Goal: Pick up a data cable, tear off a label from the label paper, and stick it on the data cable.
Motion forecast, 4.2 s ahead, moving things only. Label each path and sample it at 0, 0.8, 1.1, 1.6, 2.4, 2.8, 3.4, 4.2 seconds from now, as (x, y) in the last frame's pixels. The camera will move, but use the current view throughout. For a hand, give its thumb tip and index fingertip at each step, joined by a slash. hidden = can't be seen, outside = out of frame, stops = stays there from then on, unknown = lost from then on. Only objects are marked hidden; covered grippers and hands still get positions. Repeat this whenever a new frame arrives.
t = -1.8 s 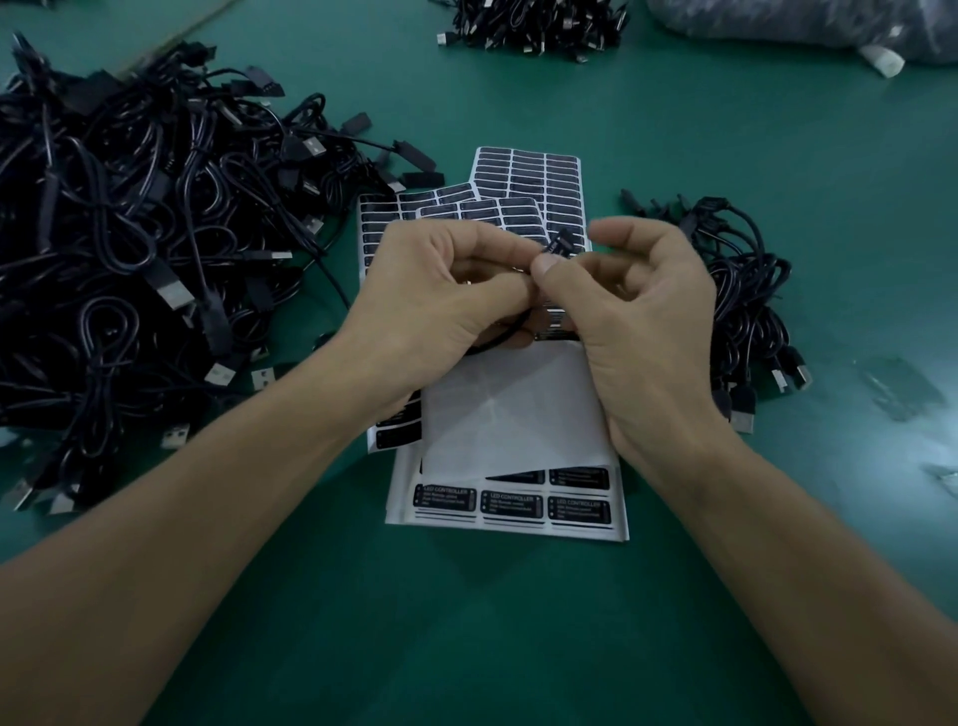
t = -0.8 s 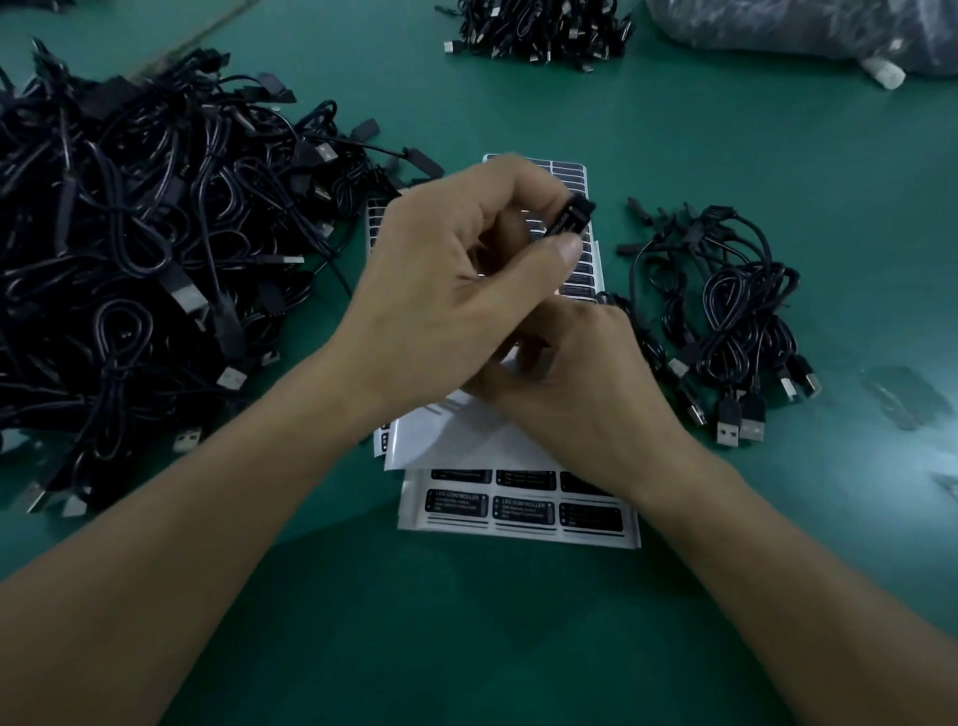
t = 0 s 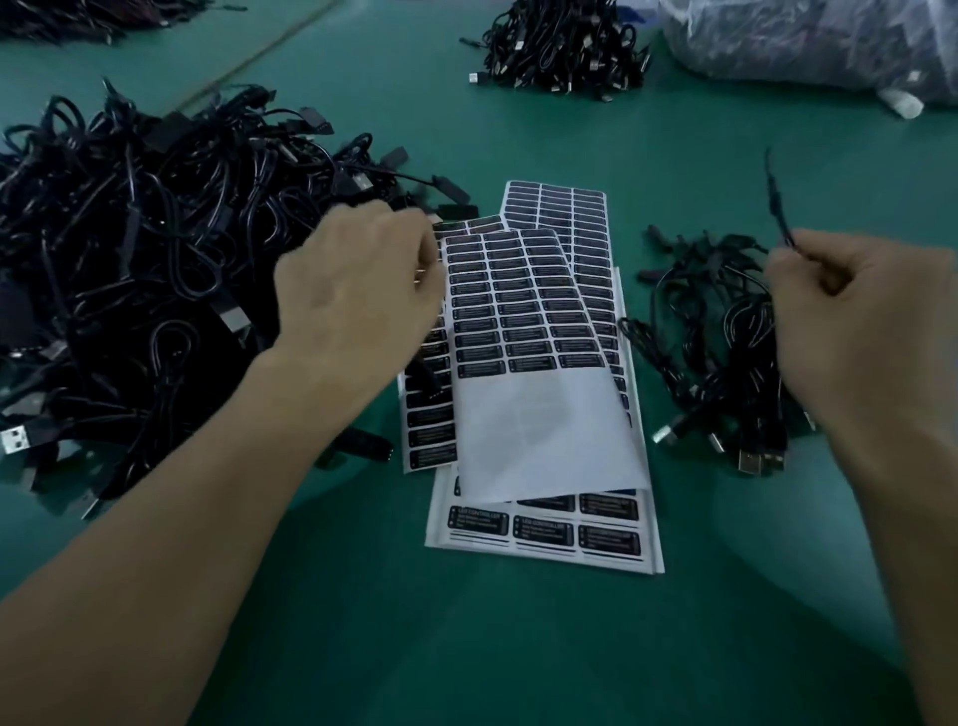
black USB data cable: (416, 367) (416, 367) (390, 329) (435, 214) (515, 322) (514, 312) (506, 282) (517, 283)
half-used label sheet: (533, 359) (533, 359) (533, 359) (540, 349) (541, 355) (545, 359) (553, 346) (543, 371)
left hand: (443, 248)/(434, 255) (347, 197)/(334, 164) (370, 288)/(417, 292) (429, 202)/(409, 211) (522, 306)/(514, 336) (504, 295)/(503, 334) (524, 270)/(513, 321) (575, 337)/(518, 313)
right hand: (788, 242)/(780, 274) (616, 315)/(611, 313) (618, 318)/(607, 315) (606, 326)/(600, 317) (543, 381)/(570, 292) (540, 367)/(585, 282) (603, 328)/(618, 276) (589, 338)/(622, 336)

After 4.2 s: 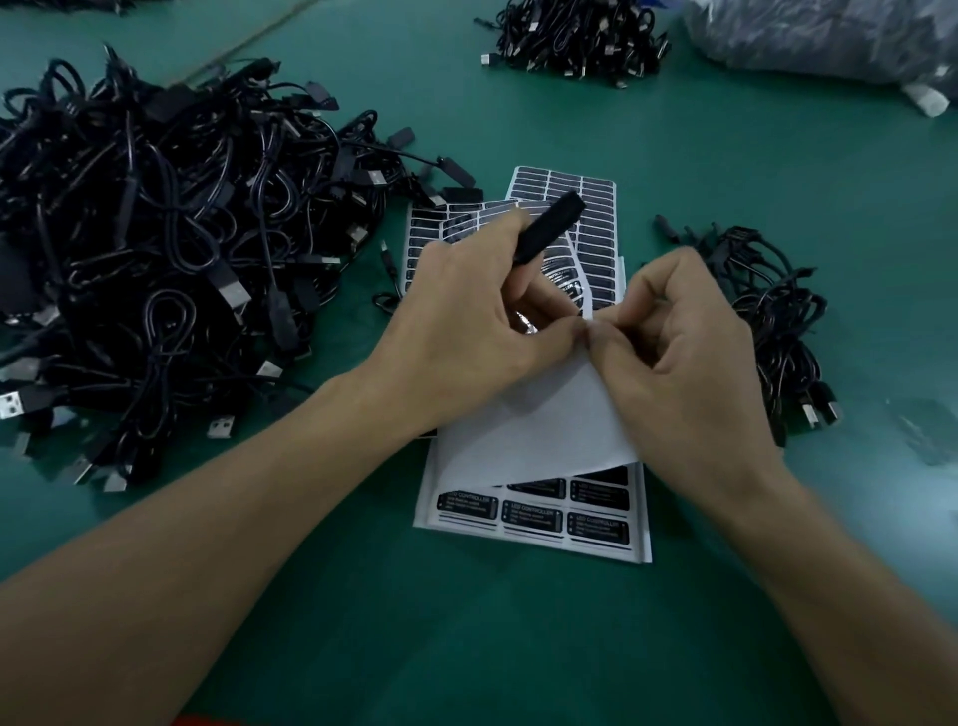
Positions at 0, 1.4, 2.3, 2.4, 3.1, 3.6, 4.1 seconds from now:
black USB data cable: (516, 266) (498, 260) (540, 312) (540, 318) (525, 344) stops
half-used label sheet: (539, 356) (542, 370) (573, 374) stops
small black label: hidden (579, 312) (608, 260) (608, 262) (593, 276) stops
left hand: (574, 324)/(516, 296) (572, 267)/(523, 293) (585, 305)/(599, 270) (587, 317)/(602, 271) (576, 322)/(590, 306) stops
right hand: (588, 325)/(620, 323) (573, 316)/(570, 329) (602, 273)/(607, 267) (605, 274)/(604, 269) (595, 277)/(593, 274) (595, 279)/(591, 277) (588, 286)/(586, 276)

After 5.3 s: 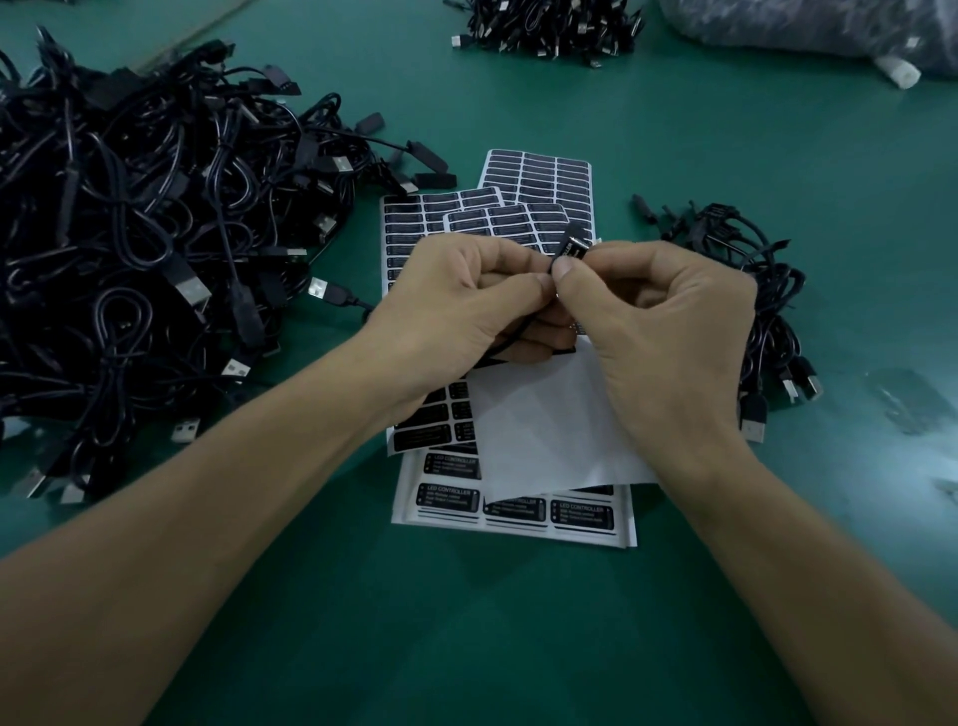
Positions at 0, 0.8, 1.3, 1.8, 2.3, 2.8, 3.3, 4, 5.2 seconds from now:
small black label: (570, 247) (602, 230) (569, 237) (569, 239) (582, 240) (571, 250) stops
left hand: (548, 286)/(570, 294) (544, 282)/(551, 274) (555, 268)/(558, 275) (554, 266)/(556, 275) (556, 286)/(560, 255) (551, 298)/(568, 275) (555, 295)/(572, 280) (557, 296)/(568, 281) (551, 273)/(569, 283)
right hand: (558, 257)/(565, 260) (607, 228)/(598, 236) (575, 244)/(562, 241) (573, 249)/(570, 247) (588, 236)/(581, 247) (581, 249)/(569, 258) (582, 251)/(572, 260) (578, 254)/(569, 261) (573, 254)/(571, 255)

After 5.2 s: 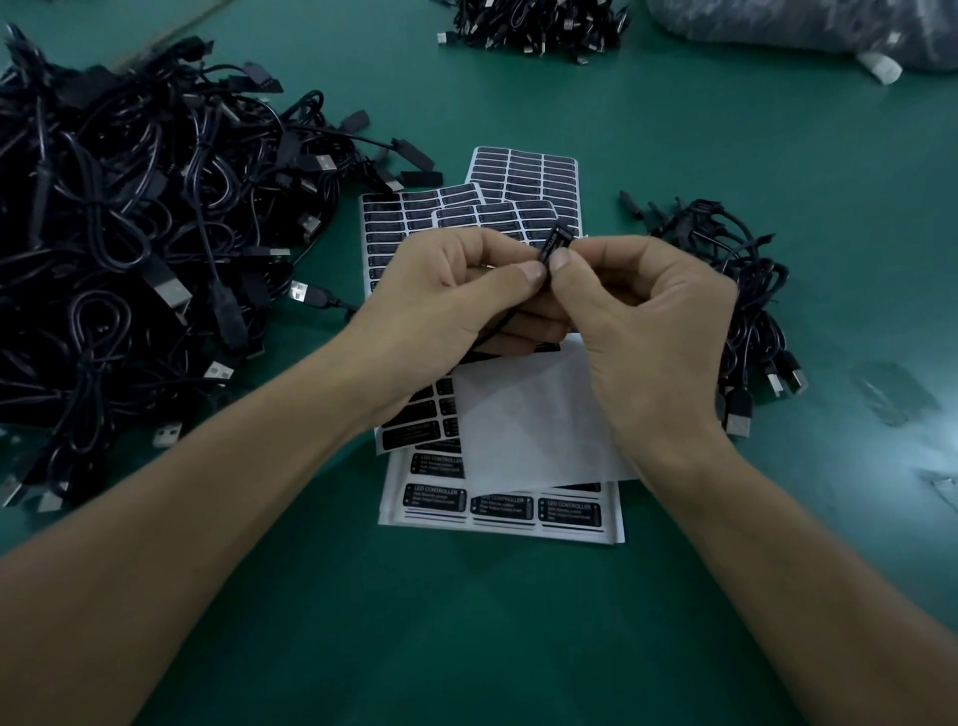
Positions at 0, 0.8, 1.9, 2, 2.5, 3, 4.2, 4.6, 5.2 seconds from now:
black USB data cable: (498, 322) (504, 313) (493, 254) (532, 265) (674, 320) hidden hidden hidden hidden
black USB data cable: hidden hidden hidden hidden hidden hidden (502, 238) (503, 284) (470, 268)
half-used label sheet: (531, 358) (531, 358) (531, 358) (531, 358) (531, 358) (531, 358) (531, 358) (531, 358) (529, 337)
small black label: (554, 247) (562, 231) (395, 131) (399, 124) hidden hidden hidden hidden hidden
left hand: (537, 270)/(554, 280) (536, 275)/(542, 279) (367, 100)/(410, 151) (325, 89)/(392, 153) (354, 196)/(342, 167) (340, 153)/(361, 115) (494, 204)/(454, 224) (537, 264)/(518, 281) (500, 266)/(501, 277)
right hand: (558, 251)/(556, 251) (542, 242)/(571, 218) (487, 276)/(476, 281) (545, 234)/(531, 257) (718, 224)/(761, 228) (530, 299)/(537, 320) (550, 265)/(539, 240) (559, 261)/(543, 263) (508, 331)/(555, 284)

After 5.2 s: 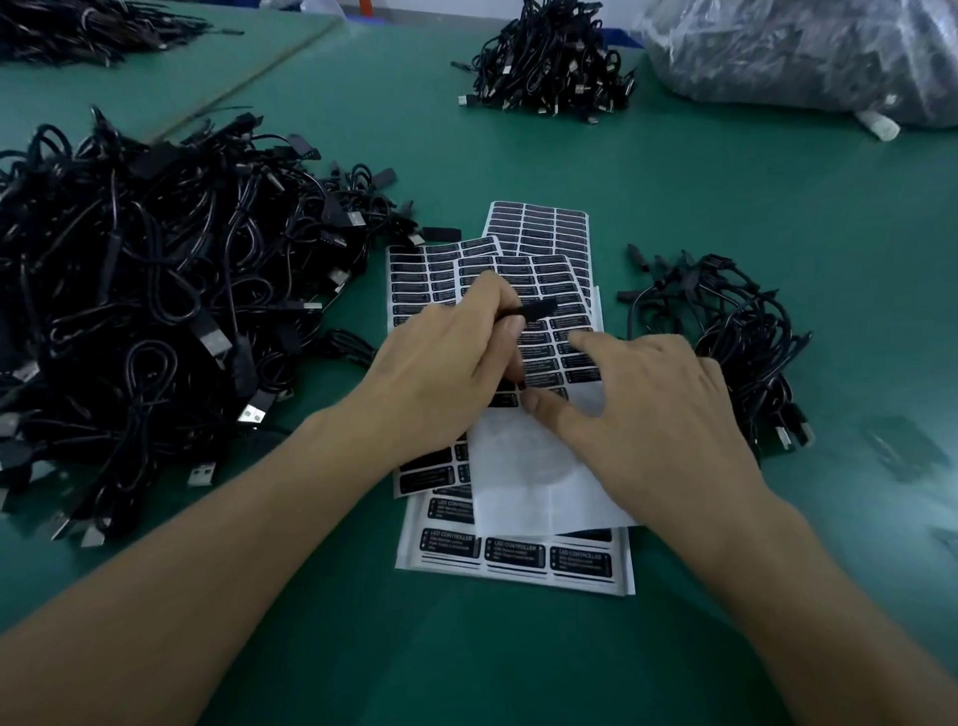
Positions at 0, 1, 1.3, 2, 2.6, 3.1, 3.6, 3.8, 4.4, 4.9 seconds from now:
black USB data cable: (486, 322) (482, 316) (479, 316) (483, 324) (484, 328) (479, 314) (472, 308) (457, 297) (464, 301) (464, 300)
half-used label sheet: (542, 389) (556, 364) (557, 352) (553, 347) (545, 356) (536, 353) (541, 361) (532, 375) (528, 379) (527, 381)
left hand: (515, 320)/(516, 330) (575, 366)/(514, 321) (568, 370)/(507, 328) (573, 358)/(511, 335) (567, 364)/(506, 346) (559, 356)/(503, 341) (512, 345)/(467, 335) (503, 341)/(461, 323) (525, 343)/(473, 330) (520, 337)/(473, 322)
right hand: (522, 382)/(567, 335) (585, 340)/(588, 304) (571, 355)/(589, 342) (568, 345)/(591, 345) (563, 352)/(582, 356) (564, 353)/(587, 364) (576, 357)/(604, 363) (543, 386)/(572, 362) (528, 369)/(538, 368) (528, 357)/(540, 350)

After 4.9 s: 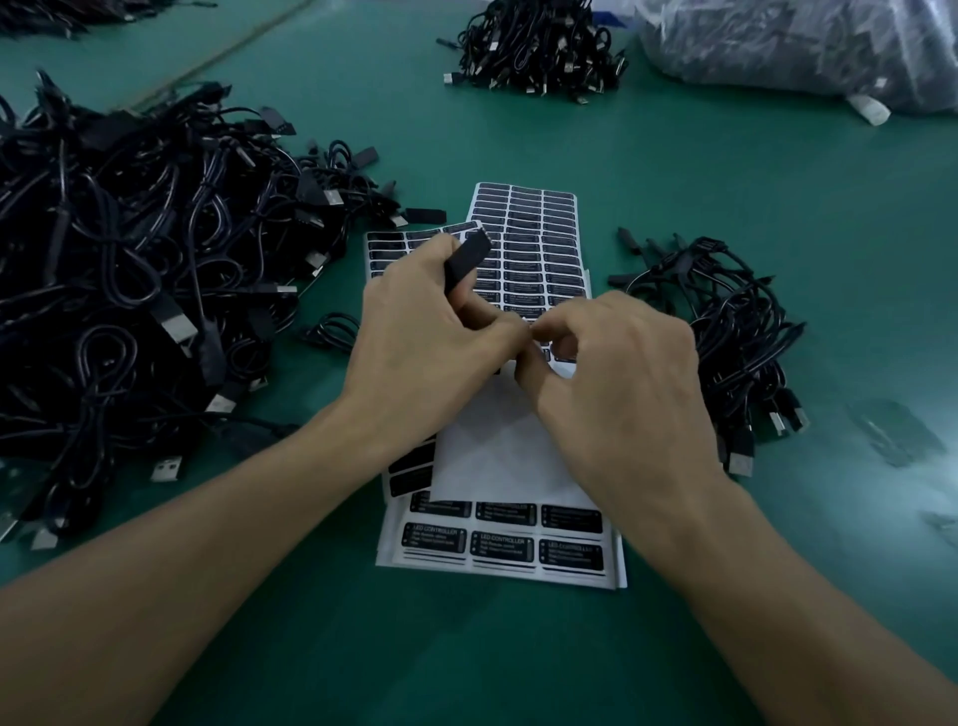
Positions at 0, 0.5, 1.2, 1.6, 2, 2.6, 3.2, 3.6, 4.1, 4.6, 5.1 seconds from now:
black USB data cable: (449, 281) (463, 266) (497, 349) (491, 374) (491, 376) (489, 378) (491, 380) (502, 379) (506, 378) (501, 385) (475, 313)
half-used label sheet: (516, 367) (525, 376) (525, 376) (525, 376) (525, 376) (525, 376) (525, 376) (525, 376) (525, 376) (525, 376) (492, 374)
small black label: (542, 344) (546, 288) (566, 266) (553, 277) (548, 279) (548, 280) (549, 286) (547, 282) (543, 282) (549, 304) (469, 183)
left hand: (508, 320)/(459, 305) (472, 257)/(478, 299) (557, 317)/(565, 302) (536, 326)/(556, 300) (540, 327)/(547, 305) (542, 329)/(546, 307) (548, 337)/(545, 315) (533, 313)/(539, 313) (530, 318)/(536, 316) (545, 329)/(538, 327) (488, 204)/(486, 203)
right hand: (517, 342)/(529, 335) (558, 293)/(551, 297) (569, 279)/(570, 273) (559, 287)/(557, 282) (554, 289)/(555, 285) (553, 289)/(551, 285) (554, 287)/(550, 289) (548, 290)/(549, 288) (542, 300)/(593, 269) (551, 269)/(544, 282) (433, 381)/(454, 334)

